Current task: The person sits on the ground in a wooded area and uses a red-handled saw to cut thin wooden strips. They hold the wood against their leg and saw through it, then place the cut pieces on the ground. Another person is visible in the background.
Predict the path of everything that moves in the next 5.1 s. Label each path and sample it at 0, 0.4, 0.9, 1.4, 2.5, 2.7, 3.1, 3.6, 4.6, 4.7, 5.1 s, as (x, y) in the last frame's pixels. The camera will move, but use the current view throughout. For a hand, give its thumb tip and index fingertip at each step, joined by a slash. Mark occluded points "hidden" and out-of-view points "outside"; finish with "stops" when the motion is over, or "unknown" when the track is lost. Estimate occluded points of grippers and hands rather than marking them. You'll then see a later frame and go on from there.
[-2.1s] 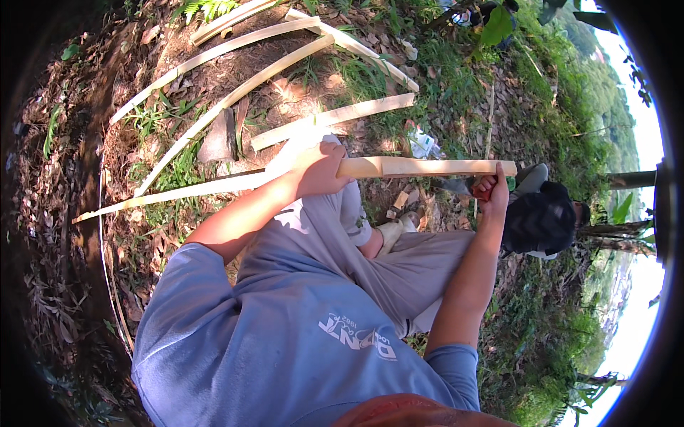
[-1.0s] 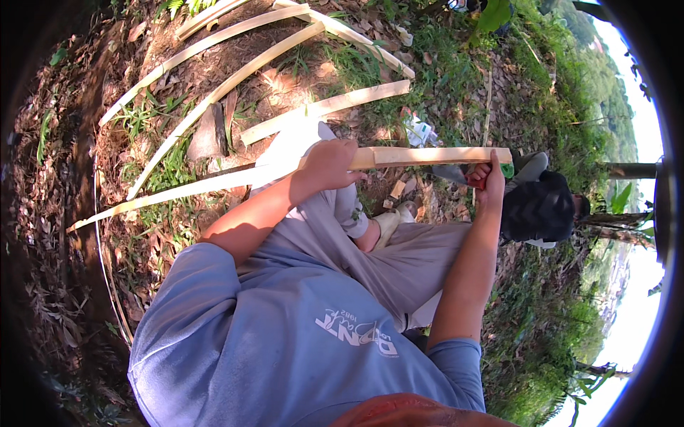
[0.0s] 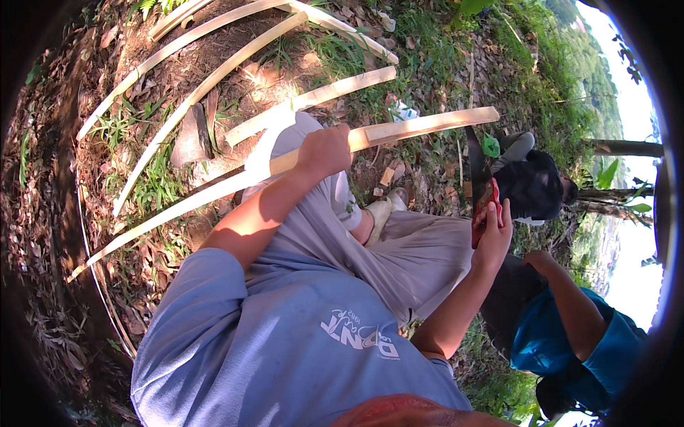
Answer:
red-handled hand saw: (480, 184) (523, 220) (389, 168) (368, 162) (374, 166) (378, 175) (396, 246) (517, 219) (513, 213) stops
long wooden strip: (294, 159) (287, 162) (288, 161) (288, 159) (282, 164) (283, 162) (284, 160) (281, 163) (314, 144) stops
short wooden slat: (432, 124) (422, 122) (435, 131) (431, 123) (428, 135) (432, 148) (430, 136) (435, 122) (389, 150) stops
left hand: (345, 149)/(339, 141) (343, 147)/(338, 141) (344, 153)/(339, 144) (343, 149)/(339, 136) (340, 155)/(336, 144) (340, 156)/(336, 150) (341, 154)/(337, 145) (341, 151)/(336, 139) (279, 98)/(277, 84) (267, 82)/(264, 79) (311, 127)/(303, 134)
right hand: (494, 201)/(499, 194) (518, 254)/(530, 244) (397, 216)/(412, 191) (373, 208)/(384, 182) (383, 209)/(388, 186) (392, 223)/(398, 202) (411, 310)/(420, 287) (502, 280)/(517, 262) (503, 245)/(510, 233) stops

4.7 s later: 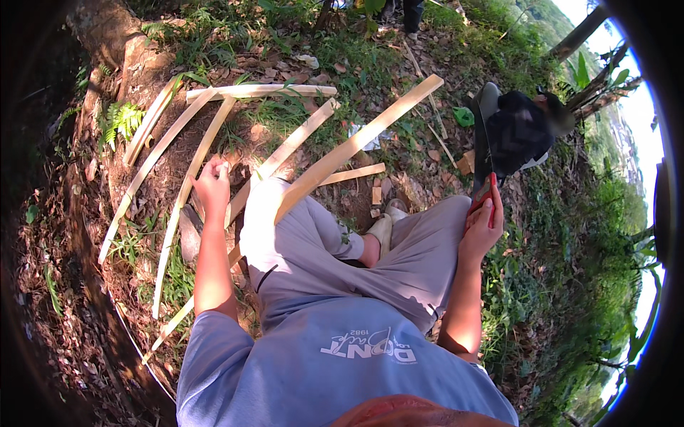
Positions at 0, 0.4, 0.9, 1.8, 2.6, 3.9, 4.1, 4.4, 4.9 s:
red-handled hand saw: (485, 165) (487, 163) (486, 165) (485, 181) (486, 179) (485, 176) (485, 178) (482, 167) (483, 169)
long wooden strip: (289, 199) (289, 199) (287, 213) (331, 261) stops
left hand: (226, 168)/(224, 166) (274, 188)/(273, 196) (288, 226)/(279, 221) (239, 169)/(219, 160) (236, 197)/(216, 197) (305, 235)/(300, 207) (289, 234)/(279, 197) (289, 228)/(284, 189) (361, 228)/(352, 217)

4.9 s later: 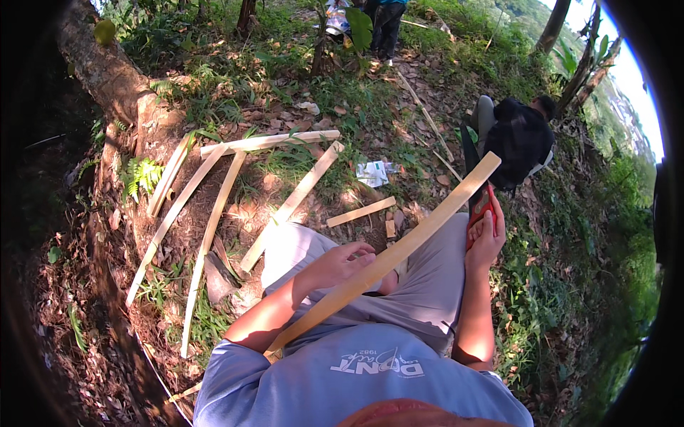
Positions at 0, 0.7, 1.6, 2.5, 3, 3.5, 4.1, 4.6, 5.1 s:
red-handled hand saw: (478, 184) (478, 198) (475, 184) (339, 164) (321, 183) (328, 189) (333, 195) (344, 216) (347, 218)
long wooden strip: (347, 290) (347, 294) (289, 239) (296, 242) (291, 251) (291, 252) (292, 252) (305, 243) (300, 251)
left hand: (369, 259)/(362, 251) (356, 311)/(334, 291) (322, 221)/(304, 215) (324, 228)/(316, 222) (323, 230)/(317, 226) (322, 231)/(319, 227) (327, 237)/(324, 232) (324, 246)/(323, 236) (327, 250)/(325, 240)
right hand: (488, 211)/(490, 195) (492, 212)/(495, 196) (494, 210)/(497, 194) (371, 186)/(372, 164) (350, 202)/(349, 188) (353, 207)/(352, 196) (362, 214)/(358, 202) (361, 237)/(361, 223) (369, 248)/(370, 232)

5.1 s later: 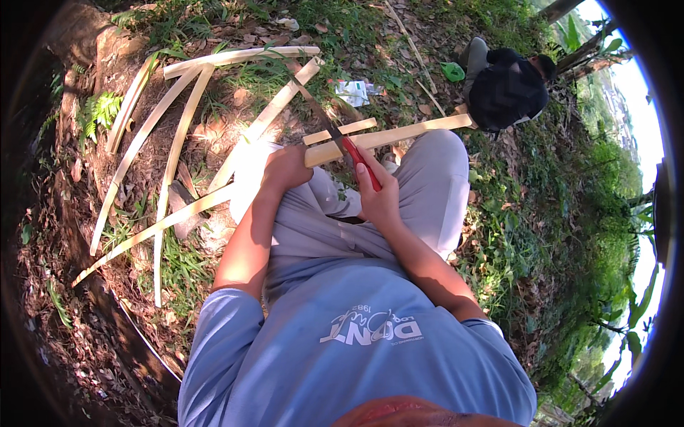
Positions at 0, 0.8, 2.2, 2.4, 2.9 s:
red-handled hand saw: (335, 130) (361, 127) (388, 182) (375, 164) (358, 135)
left hand: (306, 169)/(304, 158) (331, 163)/(323, 152) (326, 168)/(323, 161) (325, 167)/(322, 160) (348, 170)/(320, 164)
right hand: (359, 165)/(360, 148) (386, 162)/(388, 144) (421, 228)/(418, 208) (401, 201)/(399, 181) (373, 162)/(372, 144)

